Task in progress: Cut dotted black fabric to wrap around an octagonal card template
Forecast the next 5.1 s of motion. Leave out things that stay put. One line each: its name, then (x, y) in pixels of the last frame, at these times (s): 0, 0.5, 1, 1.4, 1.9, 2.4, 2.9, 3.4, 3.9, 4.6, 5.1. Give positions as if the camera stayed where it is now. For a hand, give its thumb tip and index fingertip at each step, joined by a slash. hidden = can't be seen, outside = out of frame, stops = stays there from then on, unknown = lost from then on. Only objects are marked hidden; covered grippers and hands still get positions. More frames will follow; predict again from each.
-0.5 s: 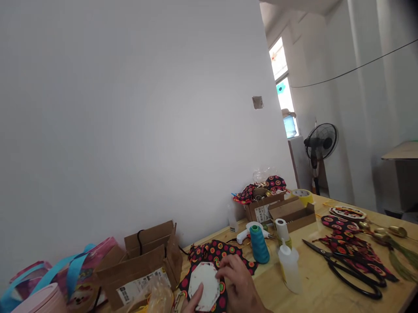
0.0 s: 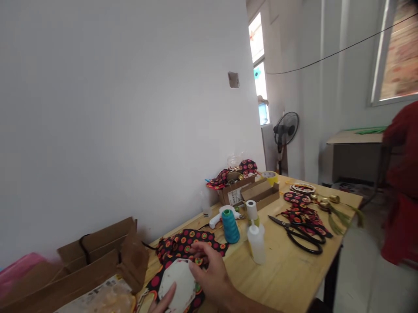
dotted black fabric: (183, 261) (189, 258) (189, 262) (189, 262) (191, 265) (183, 260) (185, 260) (186, 259) (184, 264) (183, 268) (182, 268)
white octagonal card template: (177, 285) (180, 284) (179, 288) (181, 287) (182, 286) (174, 275) (178, 275) (182, 279) (176, 279) (171, 287) (172, 287)
large black scissors: (298, 233) (295, 230) (295, 229) (309, 223) (333, 235) (217, 255) (221, 258) (215, 268) (217, 269) (220, 276) (218, 276)
right hand: (193, 265)/(191, 247) (302, 238)/(297, 236) (294, 228)/(295, 224) (308, 226)/(307, 222) (308, 230)/(296, 211) (196, 251)/(200, 246) (203, 252)/(203, 249) (195, 276)/(194, 264) (204, 257)/(195, 265) (200, 277)/(196, 284) (197, 275)/(196, 289)

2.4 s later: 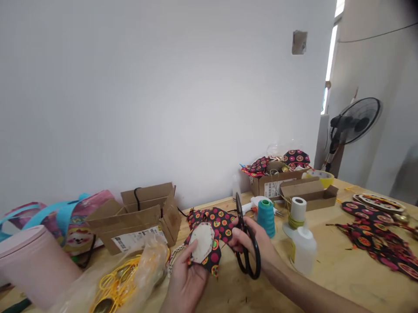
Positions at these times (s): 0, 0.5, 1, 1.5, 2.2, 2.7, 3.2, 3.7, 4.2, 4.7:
white octagonal card template: (201, 242) (205, 243) (210, 249) (204, 246) (201, 252) stops
large black scissors: (246, 239) (243, 240) (237, 244) (238, 248) (241, 256) (239, 255) stops
left hand: (198, 241)/(200, 229) (210, 248)/(205, 236) (215, 245)/(212, 232) (208, 242)/(200, 231) (204, 239)/(194, 229) (205, 239)/(197, 229) (204, 240)/(197, 230) (203, 240)/(195, 229) (203, 241)/(200, 233) (205, 241)/(198, 232)
right hand: (231, 228)/(233, 225) (234, 232)/(231, 229) (225, 251)/(222, 240) (237, 237)/(225, 241) (231, 254)/(223, 258) (229, 252)/(224, 264) (228, 254)/(231, 273) (232, 258)/(225, 262) (235, 259)/(222, 263) (232, 259)/(222, 268)

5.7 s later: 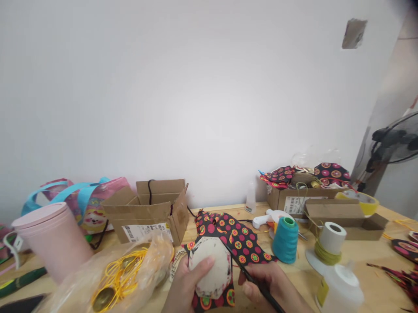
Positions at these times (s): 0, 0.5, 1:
white octagonal card template: (210, 266) (211, 267) (216, 272)
left hand: (215, 254)/(209, 240) (216, 253)/(210, 243) (219, 259)/(213, 252)
right hand: (240, 288)/(254, 300) (250, 291)/(236, 286) (242, 280)/(243, 302)

